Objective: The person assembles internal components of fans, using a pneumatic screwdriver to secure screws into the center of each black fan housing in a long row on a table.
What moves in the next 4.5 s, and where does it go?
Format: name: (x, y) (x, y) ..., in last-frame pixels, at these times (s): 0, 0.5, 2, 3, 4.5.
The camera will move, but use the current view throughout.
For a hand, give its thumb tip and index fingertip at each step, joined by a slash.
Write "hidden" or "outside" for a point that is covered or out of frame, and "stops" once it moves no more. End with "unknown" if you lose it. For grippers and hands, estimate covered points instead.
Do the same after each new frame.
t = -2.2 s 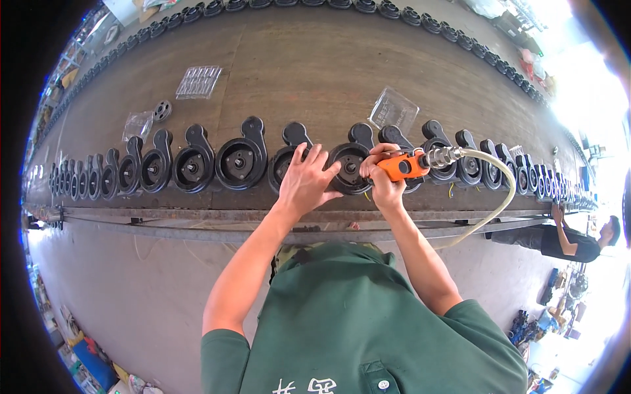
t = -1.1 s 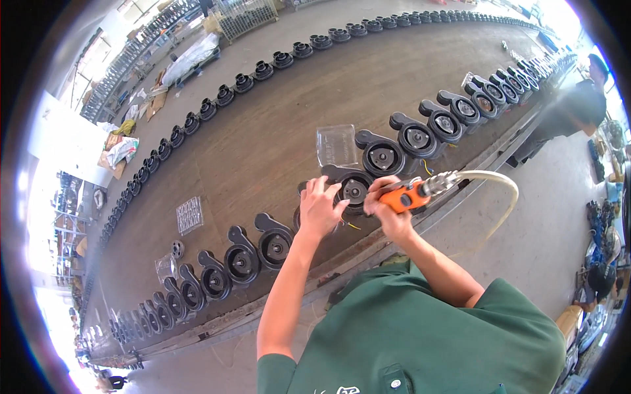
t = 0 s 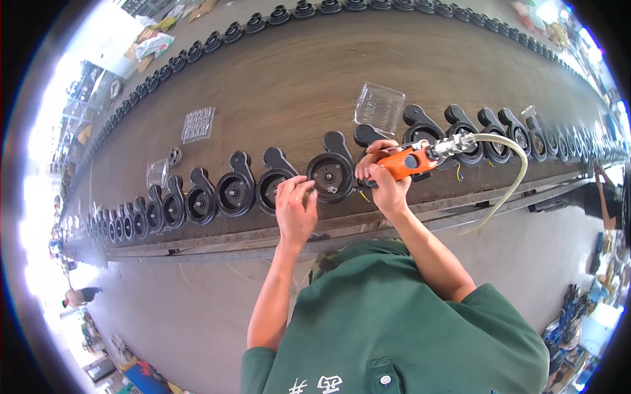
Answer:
orange pneumatic screwdriver: (406, 163) (377, 163) (401, 166) (405, 163) (419, 153)
left hand: (317, 192)/(313, 182) (343, 197)/(336, 186) (337, 193)/(339, 183) (341, 190)/(338, 189) (334, 201)/(312, 166)
right hand: (371, 167)/(373, 149) (344, 172)/(342, 155) (371, 170)/(371, 152) (373, 169)/(372, 151) (401, 146)/(397, 136)

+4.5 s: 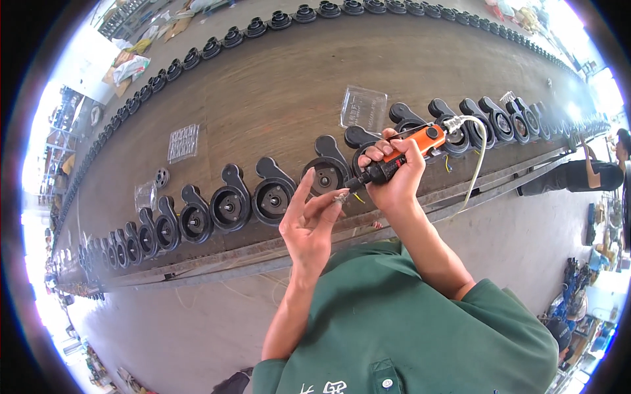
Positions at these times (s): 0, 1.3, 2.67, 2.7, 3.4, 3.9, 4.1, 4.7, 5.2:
orange pneumatic screwdriver: (412, 146) (411, 154) (433, 186) (432, 184) (436, 192) (422, 188) (437, 193) (425, 129) (409, 112)
black fan housing: (325, 179) (325, 179) (325, 179) (325, 179) (325, 179) (370, 167) (369, 168) (374, 167) (375, 166)
left hand: (336, 201)/(309, 169) (344, 206)/(347, 195) (417, 199)/(417, 191) (415, 199)/(415, 191) (372, 188)/(370, 178) (369, 182)/(362, 152) (371, 182)/(363, 152) (374, 178)/(359, 165) (375, 178)/(360, 170)
right hand: (395, 141)/(389, 132) (397, 151)/(388, 146) (417, 183)/(421, 173) (419, 181)/(423, 172) (420, 184)/(425, 177) (408, 184)/(410, 177) (419, 191)/(416, 179) (396, 133)/(394, 118) (383, 118)/(385, 114)

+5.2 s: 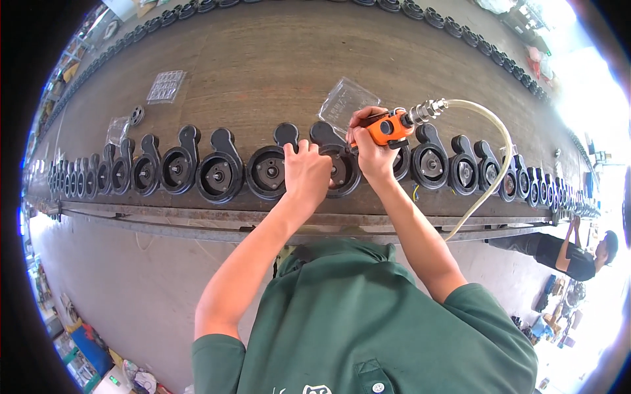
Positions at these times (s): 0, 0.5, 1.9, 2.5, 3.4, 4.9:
orange pneumatic screwdriver: (386, 129) (380, 130) (390, 151) (389, 161) (377, 132) (373, 132)
right hand: (355, 126)/(357, 123) (348, 130)/(351, 121) (357, 153)/(359, 141) (355, 161)/(356, 146) (349, 133)/(349, 119) (341, 137)/(342, 124)

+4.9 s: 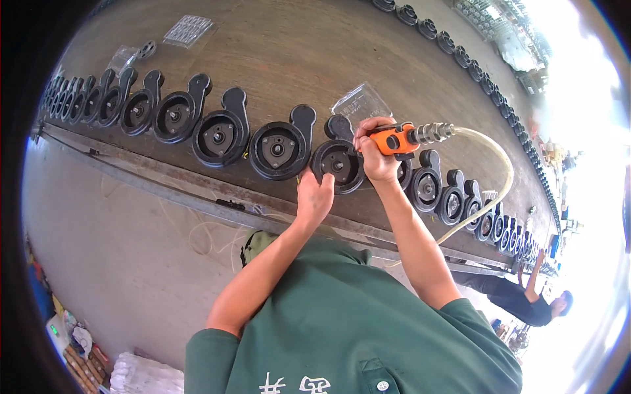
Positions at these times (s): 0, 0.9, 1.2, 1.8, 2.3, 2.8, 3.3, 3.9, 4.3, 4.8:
orange pneumatic screwdriver: (392, 141) (383, 140) (380, 140) (364, 149) (387, 156) (408, 172) (422, 181) (423, 183) (423, 185) (440, 188)
black fan housing: (338, 165) (336, 165) (336, 166) (334, 164) (335, 167) (354, 169) (347, 168) (336, 167) stops
left hand: (326, 175)/(319, 163) (327, 173)/(318, 161) (327, 173)/(319, 162) (327, 171)/(317, 159) (327, 176)/(317, 160) (306, 192)/(301, 182) (311, 155)/(308, 153) (305, 160)/(305, 152) (304, 161)/(303, 153) (309, 164)/(302, 163)
right hand: (360, 136)/(366, 124) (349, 137)/(352, 122) (348, 138)/(350, 121) (334, 148)/(336, 132) (352, 150)/(359, 132) (381, 161)/(391, 149) (402, 169)/(412, 161) (404, 173)/(413, 164) (404, 173)/(412, 165) (423, 172)/(431, 164)

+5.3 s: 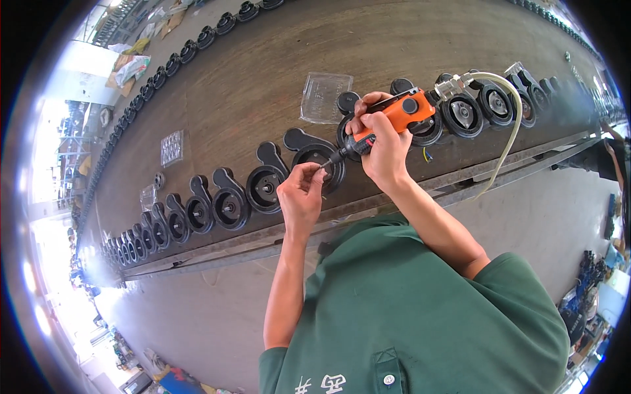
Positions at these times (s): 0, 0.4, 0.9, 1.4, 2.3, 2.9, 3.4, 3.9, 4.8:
orange pneumatic screwdriver: (400, 113) (396, 115) (385, 123) (376, 131) (364, 141) (344, 140) (326, 152) (308, 147) (354, 135)
left hand: (321, 170)/(319, 168) (319, 175)/(316, 171) (300, 177)/(308, 177) (296, 181)/(308, 180) (303, 181)/(310, 177) (309, 187)/(309, 170) (330, 176)/(330, 174) (331, 170)/(327, 168) (333, 171)/(323, 162)
right hand: (365, 116)/(368, 101) (362, 118)/(364, 103) (351, 132)/(350, 113) (342, 139)/(339, 118) (330, 147)/(326, 126) (318, 149)/(314, 134) (303, 163)/(294, 153) (294, 166)/(285, 156) (328, 149)/(322, 135)

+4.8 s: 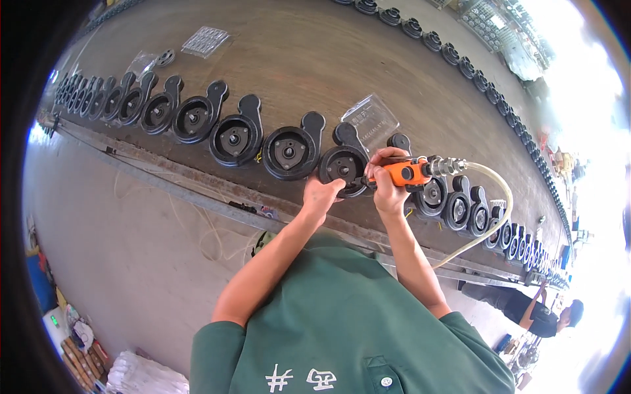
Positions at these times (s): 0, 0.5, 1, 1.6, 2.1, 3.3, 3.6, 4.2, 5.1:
orange pneumatic screwdriver: (405, 173) (393, 185) (458, 210) (459, 220) (446, 183) (446, 154) stops
left hand: (343, 181)/(336, 168) (343, 182)/(337, 168) (371, 196)/(370, 192) (376, 185)/(385, 158) (377, 188)/(381, 166) stops
right hand: (376, 167)/(382, 153) (365, 180)/(369, 171) (434, 189)/(446, 177) (446, 201)/(456, 195) (428, 170)/(434, 162) (424, 146)/(429, 139) stops

